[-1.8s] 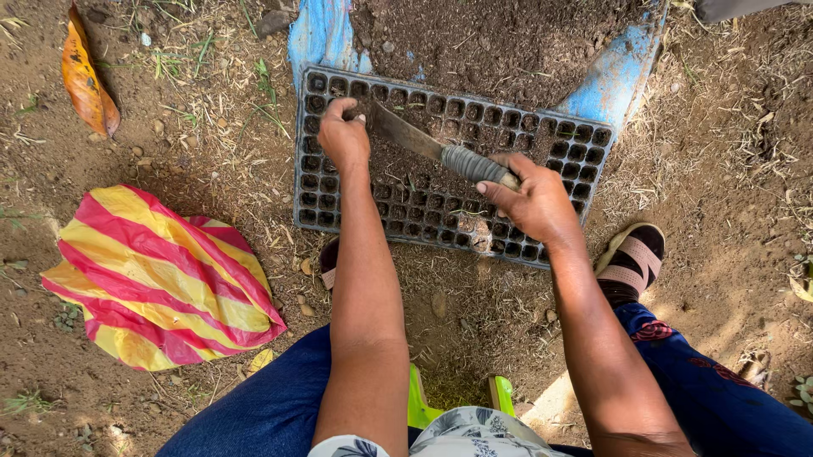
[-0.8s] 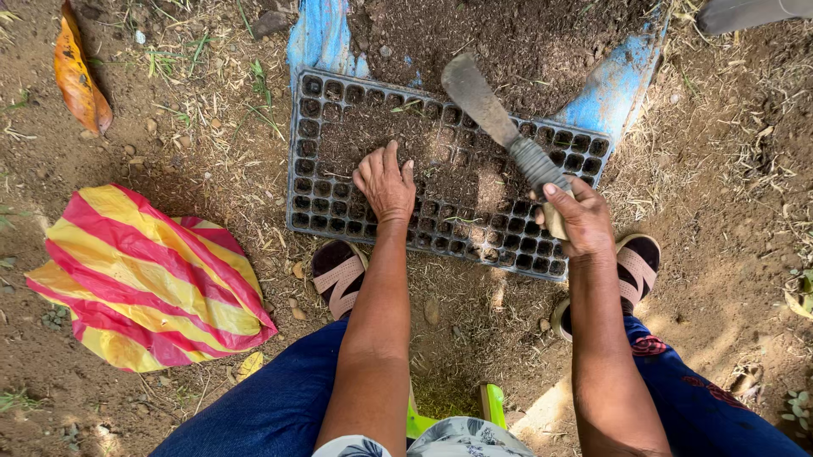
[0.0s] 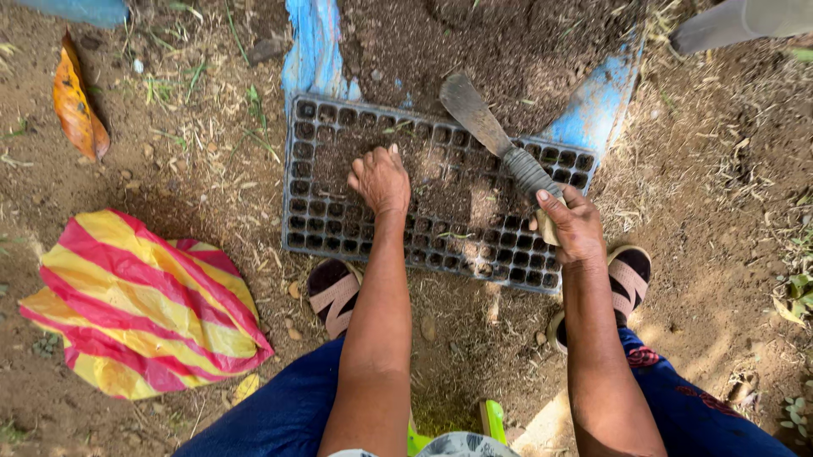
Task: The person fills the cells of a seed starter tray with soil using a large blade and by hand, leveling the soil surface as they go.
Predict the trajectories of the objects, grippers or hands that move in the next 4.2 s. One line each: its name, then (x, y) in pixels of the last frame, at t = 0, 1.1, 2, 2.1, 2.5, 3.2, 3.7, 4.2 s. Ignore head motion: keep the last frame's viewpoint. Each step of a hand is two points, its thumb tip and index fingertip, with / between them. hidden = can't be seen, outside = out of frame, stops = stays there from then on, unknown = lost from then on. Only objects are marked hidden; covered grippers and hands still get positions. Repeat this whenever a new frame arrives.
large blade with wrapped handle: (506, 151) (513, 59) (503, 103) (496, 106) (489, 110) (420, 174) (411, 157) (403, 169)
left hand: (396, 149)/(387, 153) (414, 2)/(396, 6) (420, 47)/(398, 47) (427, 46)/(402, 47) (416, 50)/(394, 60) (346, 116)/(330, 129) (348, 119)/(341, 128) (347, 145)/(348, 140)
right hand: (542, 193)/(541, 187) (537, 103)/(554, 75) (535, 140)/(539, 130) (521, 139)/(523, 134) (514, 154)/(525, 141) (460, 200)/(461, 195) (445, 190)/(454, 182) (438, 204)/(448, 192)

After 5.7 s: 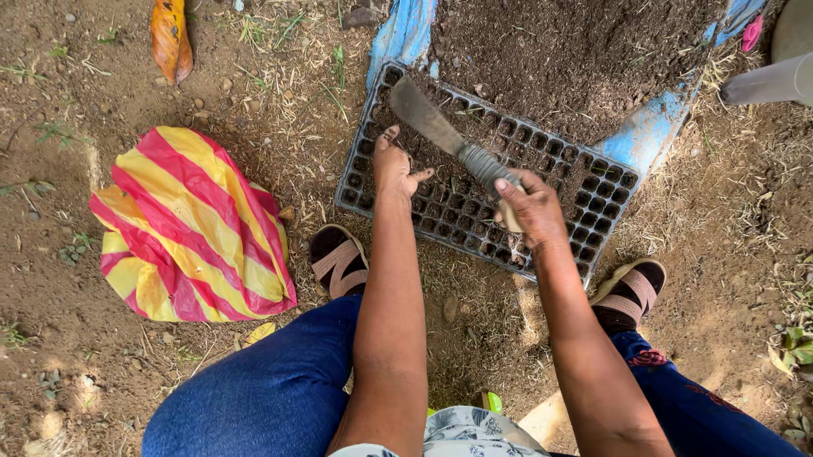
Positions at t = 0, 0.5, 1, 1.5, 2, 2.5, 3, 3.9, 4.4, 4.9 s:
large blade with wrapped handle: (459, 149) (479, 163) (485, 147) (483, 159) (465, 150) (481, 153) (462, 159) (483, 159) (489, 181) (506, 179)
left hand: (401, 159)/(396, 129) (424, 152)/(425, 142) (411, 141)/(421, 127) (376, 113)/(376, 95) (382, 124)/(374, 108) (402, 134)/(383, 113) (376, 143)/(371, 131) (391, 128)/(387, 112) (406, 137)/(404, 117) (431, 158)/(438, 144)
right hand: (502, 185)/(500, 178) (505, 202)/(511, 190) (504, 186)/(512, 176) (510, 192)/(510, 187) (489, 178)/(494, 177) (503, 183)/(504, 183) (490, 182)/(493, 179) (512, 182)/(516, 179) (517, 203)/(520, 201) (533, 209)/(535, 207)

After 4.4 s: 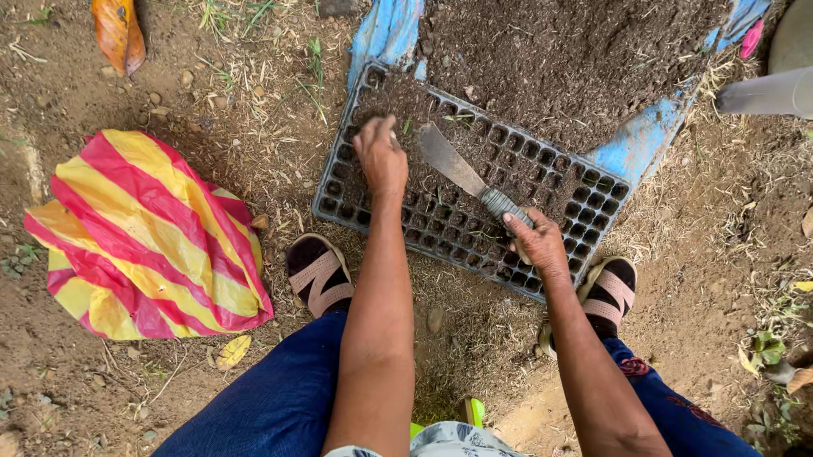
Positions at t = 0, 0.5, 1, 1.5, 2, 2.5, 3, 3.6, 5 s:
large blade with wrapped handle: (481, 192) (500, 191) (504, 192) (508, 190) (508, 177) (502, 166) (501, 167) (537, 154) (540, 149)
left hand: (395, 141)/(393, 120) (422, 165)/(429, 151) (408, 140)/(405, 142) (421, 170)/(423, 146) (410, 142)/(407, 131) (425, 147)/(422, 123) (408, 117)/(385, 76) (392, 102)/(396, 93) (392, 117)/(401, 102)
right hand: (511, 217)/(512, 213) (527, 224)/(529, 221) (529, 226)/(531, 225) (531, 223)/(532, 223) (532, 214)/(532, 217) (526, 200)/(522, 205) (525, 202)/(520, 207) (556, 195)/(551, 200) (557, 188)/(556, 189)

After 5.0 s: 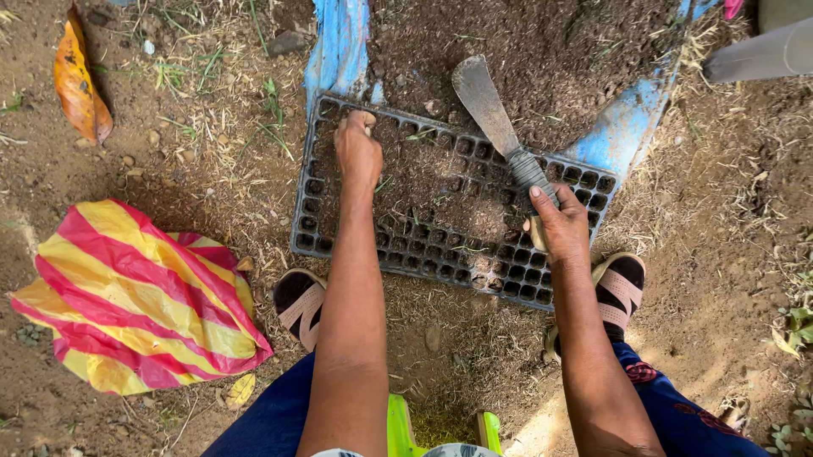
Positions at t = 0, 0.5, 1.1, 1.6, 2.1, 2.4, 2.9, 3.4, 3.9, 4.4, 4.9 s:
large blade with wrapped handle: (512, 151) (573, 133) (510, 94) (482, 143) (447, 192) (443, 194) (430, 181) (424, 175) (413, 190) (405, 223) (416, 207)
left hand: (364, 137)/(369, 122) (376, 134)/(371, 139) (441, 29)/(422, 20) (401, 74)/(404, 69) (376, 145)/(345, 147) (347, 132)/(348, 134) (359, 130)/(347, 120) (362, 127)/(332, 111) (359, 142)/(338, 129) (338, 181)/(328, 170) (332, 177)/(322, 160)
right hand: (534, 189)/(535, 190) (595, 170)/(600, 167) (528, 127)/(536, 125) (502, 190)/(520, 177) (483, 229)/(490, 216) (477, 228)/(482, 216) (460, 218)/(472, 205) (452, 212)/(469, 199) (441, 230)/(457, 214) (432, 256)/(448, 238) (444, 247)/(459, 231)

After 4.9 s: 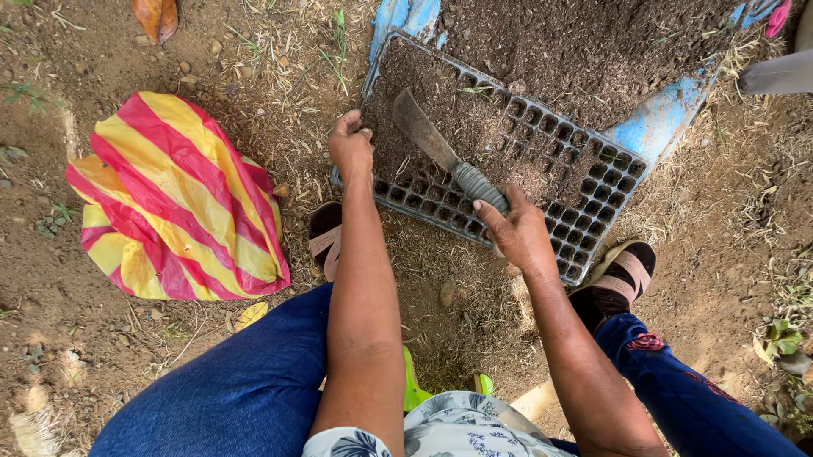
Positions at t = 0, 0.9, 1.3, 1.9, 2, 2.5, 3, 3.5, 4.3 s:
large blade with wrapped handle: (453, 165) (601, 136) (551, 123) (499, 169) (479, 180) (457, 186) (460, 188) (463, 186) (472, 188)
left hand: (367, 132)/(360, 114) (510, 57)/(490, 39) (528, 62)/(506, 38) (450, 102)/(426, 89) (422, 118)/(399, 108) (383, 139)/(351, 141) (376, 150)/(352, 146) (362, 153)/(345, 146) (369, 147)/(376, 132)
right hand: (477, 205)/(490, 196) (630, 159)/(630, 165) (575, 143)/(578, 146) (532, 203)/(539, 191) (513, 209)/(528, 195) (485, 214)/(497, 203) (486, 215)/(499, 209) (490, 215)/(506, 201) (499, 219)/(512, 207)

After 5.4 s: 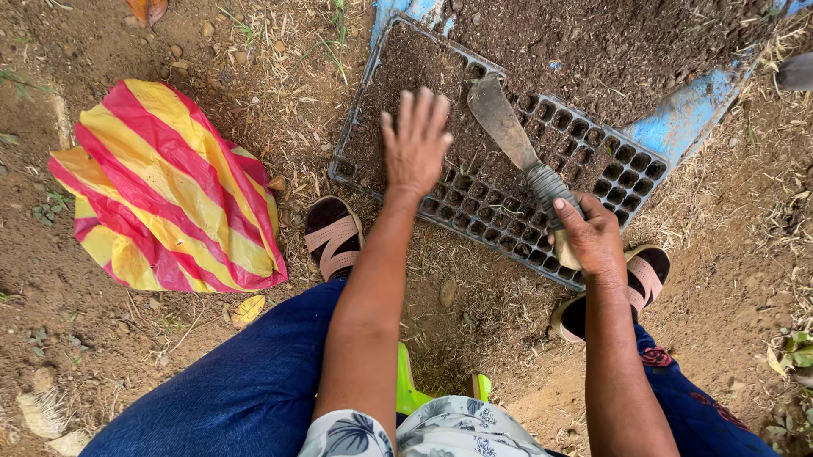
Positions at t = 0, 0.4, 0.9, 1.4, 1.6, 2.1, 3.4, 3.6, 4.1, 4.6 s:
large blade with wrapped handle: (530, 165) (522, 166) (520, 169) (511, 169) (513, 169) (511, 168) (501, 179) (484, 189) (457, 200) (459, 200)
left hand: (447, 135)/(437, 97) (414, 146)/(393, 111) (364, 149)/(342, 125) (345, 151)/(326, 132) (342, 160)/(324, 142) (365, 126)/(336, 105) (363, 173)/(353, 164) (359, 159)/(357, 157) (344, 139)/(350, 149) (289, 132)/(274, 122)
right hand: (558, 203)/(553, 200) (550, 203)/(547, 202) (548, 208)/(544, 205) (542, 208)/(538, 204) (542, 204)/(537, 199) (540, 205)/(537, 203) (526, 218)/(525, 213) (508, 226)/(508, 223) (484, 234)/(487, 228) (486, 235)/(487, 228)

